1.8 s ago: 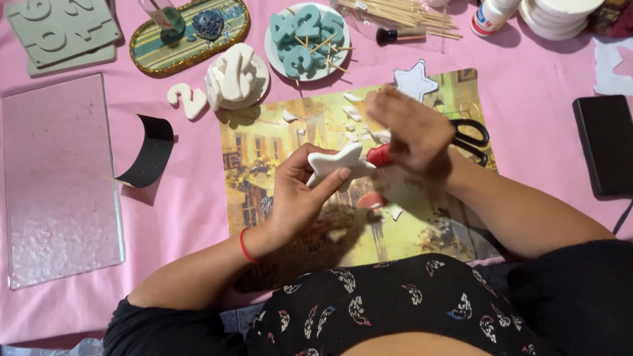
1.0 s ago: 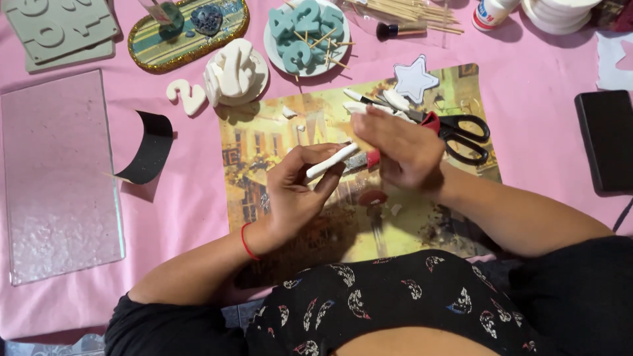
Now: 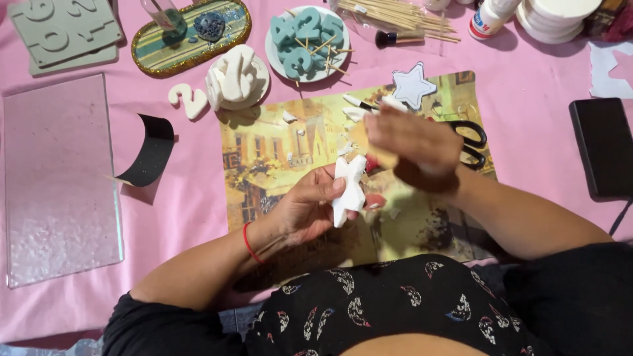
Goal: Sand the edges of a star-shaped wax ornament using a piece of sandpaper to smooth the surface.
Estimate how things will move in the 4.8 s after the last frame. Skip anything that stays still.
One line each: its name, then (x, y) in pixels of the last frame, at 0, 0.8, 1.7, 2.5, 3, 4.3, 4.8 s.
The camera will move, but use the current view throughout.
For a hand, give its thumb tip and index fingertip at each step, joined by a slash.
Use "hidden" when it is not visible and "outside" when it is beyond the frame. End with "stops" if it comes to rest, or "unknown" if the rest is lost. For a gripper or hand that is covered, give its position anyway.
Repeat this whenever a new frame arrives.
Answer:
white star-shaped wax ornament: (348, 189) (340, 175) (340, 168) (341, 169) (336, 168) (346, 174) (347, 175)
small tan-backed sandpaper piece: (376, 148) (380, 151) (370, 107) (365, 128) (353, 145) (360, 152) (368, 138)
left hand: (345, 178)/(364, 174) (337, 163)/(355, 160) (349, 174)/(347, 168) (351, 173)/(350, 173) (346, 169)/(345, 165) (357, 179)/(354, 175) (359, 180)/(356, 177)
right hand: (386, 160)/(368, 143) (377, 148)/(369, 145) (379, 112)/(402, 117) (390, 130)/(363, 133) (374, 156)/(354, 150) (383, 141)/(356, 144) (390, 135)/(363, 132)

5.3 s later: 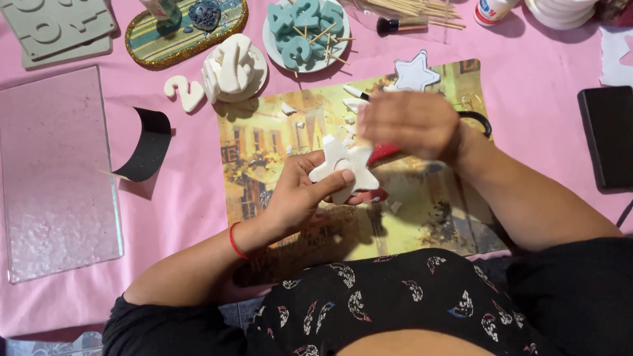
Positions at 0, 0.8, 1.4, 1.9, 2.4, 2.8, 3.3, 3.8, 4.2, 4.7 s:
white star-shaped wax ornament: (343, 168) (353, 176) (349, 172) (348, 173) (346, 171) (347, 175) (349, 176) (349, 174) (348, 181) (351, 174)
small tan-backed sandpaper piece: (363, 133) (364, 133) (370, 115) (368, 109) (358, 124) (364, 132) (375, 112) (366, 112) (359, 142) (357, 140)
left hand: (353, 170)/(352, 168) (354, 177)/(351, 169) (352, 173)/(351, 164) (346, 170)/(352, 162) (341, 166)/(350, 158) (345, 171)/(351, 161) (347, 173)/(352, 162) (351, 170)/(357, 161) (349, 175)/(352, 163) (356, 174)/(349, 158)
right hand: (382, 137)/(360, 133) (381, 137)/(364, 141) (394, 138)/(373, 130) (389, 129)/(369, 117) (366, 143)/(365, 137) (391, 150)/(366, 146) (391, 131)/(373, 122) (389, 132)/(365, 123) (372, 161)/(359, 158) (371, 156)/(361, 152)

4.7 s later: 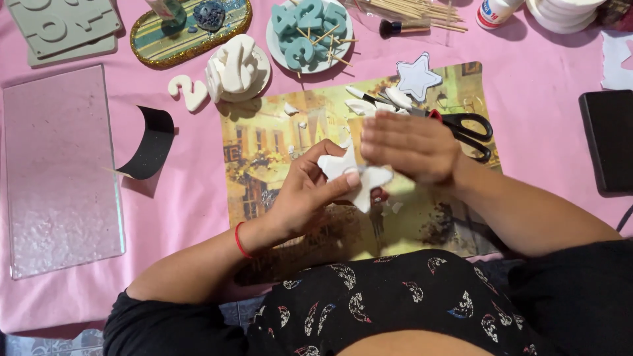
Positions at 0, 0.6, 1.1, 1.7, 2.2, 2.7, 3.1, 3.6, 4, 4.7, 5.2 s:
white star-shaped wax ornament: (353, 175) (352, 171) (352, 174) (343, 163) (333, 158) (329, 157) (331, 157) (330, 156) (332, 155) (335, 160) (345, 162)
small tan-backed sandpaper piece: (359, 141) (358, 137) (385, 102) (368, 141) (358, 144) (356, 142) (360, 136) (360, 133) (364, 123) (362, 133) (372, 126)
left hand: (358, 175)/(351, 160) (356, 173)/(348, 160) (346, 170)/(355, 143) (356, 192)/(356, 143) (344, 164)/(341, 158) (345, 160)/(339, 149) (342, 156)/(338, 148) (341, 155)/(337, 147) (343, 158)/(339, 149) (347, 162)/(341, 154) (359, 167)/(350, 158)
right hand: (373, 157)/(363, 153) (376, 145)/(359, 138) (394, 102)/(386, 100) (371, 127)/(361, 128) (367, 153)/(359, 147) (374, 147)/(359, 147) (376, 135)/(352, 126) (375, 137)/(348, 122) (379, 123)/(359, 111) (385, 141)/(362, 140) (388, 120)/(365, 116)

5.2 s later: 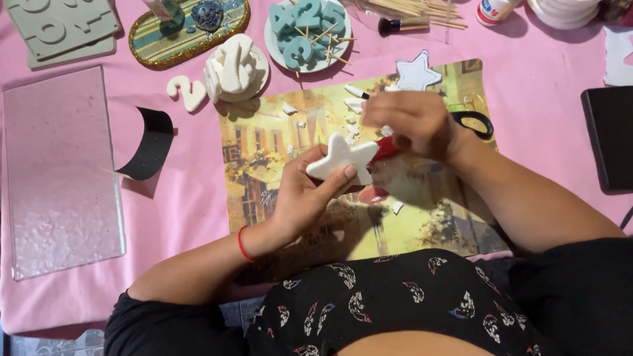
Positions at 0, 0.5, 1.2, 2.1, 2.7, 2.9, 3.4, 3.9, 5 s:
white star-shaped wax ornament: (343, 161) (332, 156) (337, 162) (322, 154) (328, 157) (334, 155) (344, 157) (343, 158) (333, 152)
small tan-backed sandpaper piece: (370, 126) (365, 151) (357, 148) (348, 154) (347, 143) (368, 112) (372, 86) (358, 112) (399, 70)
left hand: (357, 166)/(349, 158) (337, 156)/(326, 152) (337, 151)/(344, 154) (323, 146)/(329, 149) (329, 145)/(337, 145) (334, 142)/(342, 141) (340, 148)/(349, 150) (337, 149)/(348, 152) (345, 162)/(325, 156)
right hand: (386, 119)/(364, 115) (366, 155)/(361, 144) (370, 156)/(359, 157) (354, 163)/(346, 162) (365, 158)/(347, 153) (380, 133)/(366, 122) (386, 117)/(363, 98) (366, 137)/(352, 123) (406, 78)/(390, 72)

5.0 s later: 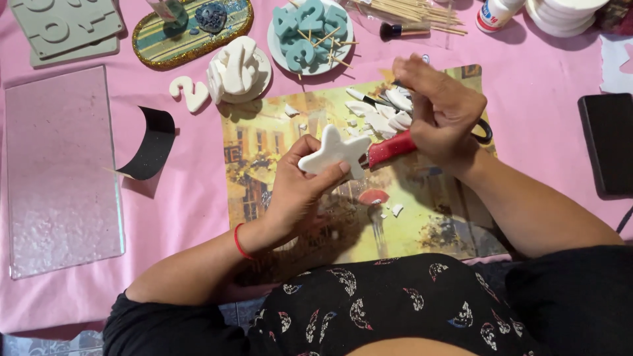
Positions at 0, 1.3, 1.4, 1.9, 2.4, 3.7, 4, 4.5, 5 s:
white star-shaped wax ornament: (336, 154) (347, 172) (350, 169) (349, 174) (348, 173) (339, 156) (329, 151) (327, 154) (331, 150)
small tan-backed sandpaper piece: (403, 74) (354, 132) (363, 109) (356, 138) (378, 114) (380, 101) (370, 103) (350, 144) (367, 112)
left hand: (348, 164)/(328, 158) (354, 175)/(344, 161) (355, 179)/(346, 168) (350, 181)/(345, 169) (348, 183)/(348, 173) (357, 171)/(337, 162) (346, 157)/(330, 154) stops
right hand: (409, 83)/(393, 77) (368, 158)/(351, 152) (367, 140)/(365, 127) (376, 161)/(355, 157) (386, 127)/(376, 121) (396, 123)/(377, 111) (396, 104)/(368, 101) (369, 149)/(348, 147) (390, 112)/(366, 109)

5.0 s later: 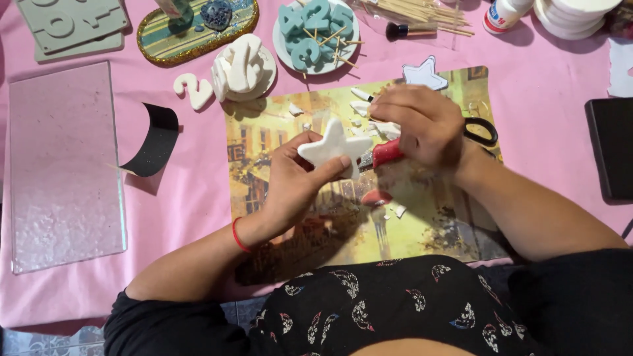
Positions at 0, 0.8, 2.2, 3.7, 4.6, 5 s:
white star-shaped wax ornament: (335, 149) (336, 150) (355, 178) (352, 168) stops
small tan-backed sandpaper piece: (373, 112) (365, 128) (366, 142) hidden (362, 133) (377, 114)
left hand: (351, 157)/(334, 150) (351, 156)/(335, 143) (359, 177)/(347, 159) (365, 176)/(350, 159) (358, 169)/(344, 156) (356, 171)/(347, 157)
right hand: (396, 112)/(372, 109) (391, 145)/(362, 139) (374, 148)/(360, 143) (388, 130)/(368, 117) (376, 144)/(355, 139) (390, 135)/(374, 127)

